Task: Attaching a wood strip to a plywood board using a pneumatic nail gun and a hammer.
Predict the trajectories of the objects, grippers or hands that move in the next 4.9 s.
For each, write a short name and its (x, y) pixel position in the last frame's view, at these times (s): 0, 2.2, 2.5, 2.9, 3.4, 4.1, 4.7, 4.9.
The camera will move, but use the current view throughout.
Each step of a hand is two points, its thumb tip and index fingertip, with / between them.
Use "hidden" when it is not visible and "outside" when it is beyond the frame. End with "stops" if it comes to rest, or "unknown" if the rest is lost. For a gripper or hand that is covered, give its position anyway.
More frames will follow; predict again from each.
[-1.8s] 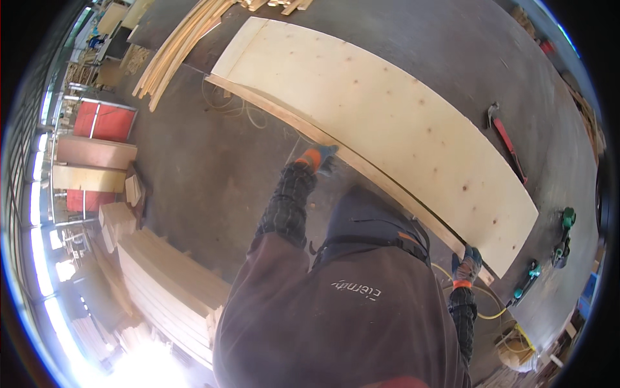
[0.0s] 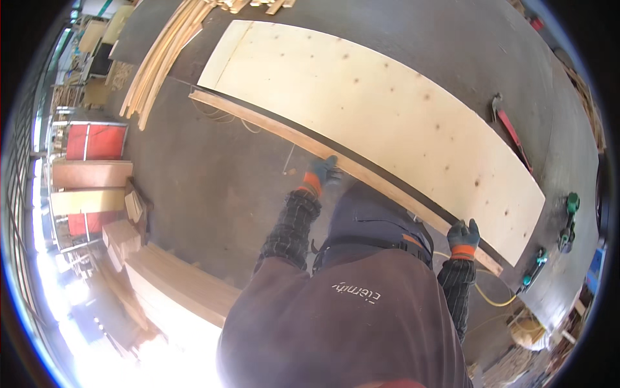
pale plywood board: (383, 118) (416, 142) (451, 162) (453, 162) (452, 162) (444, 159) stops
left hand: (334, 156)/(335, 160) (326, 135)/(328, 141) (336, 131)/(335, 138) (331, 128)/(325, 136) (331, 129)/(333, 137) (327, 130)/(328, 134) (334, 132)/(336, 136) (333, 132)/(334, 138)
right hand: (470, 218)/(465, 222) (492, 261)/(495, 262) (499, 255)/(505, 253) (496, 252)/(502, 249) (493, 255)/(501, 252) (489, 258)/(499, 252) (484, 255)/(492, 250) (486, 258)/(492, 253)

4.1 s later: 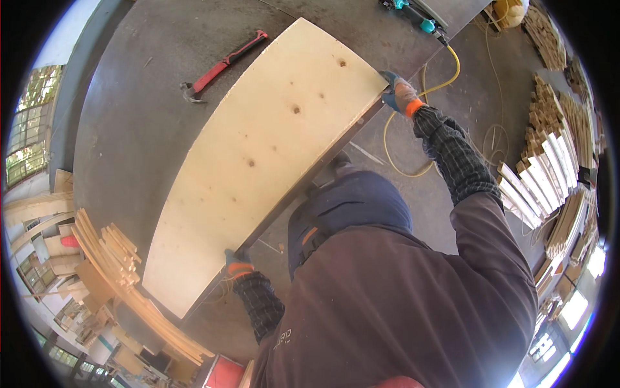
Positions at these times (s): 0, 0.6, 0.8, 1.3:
right hand: (382, 92)/(379, 74) (378, 97)/(375, 82) (382, 96)/(379, 83) (378, 86)/(383, 88)

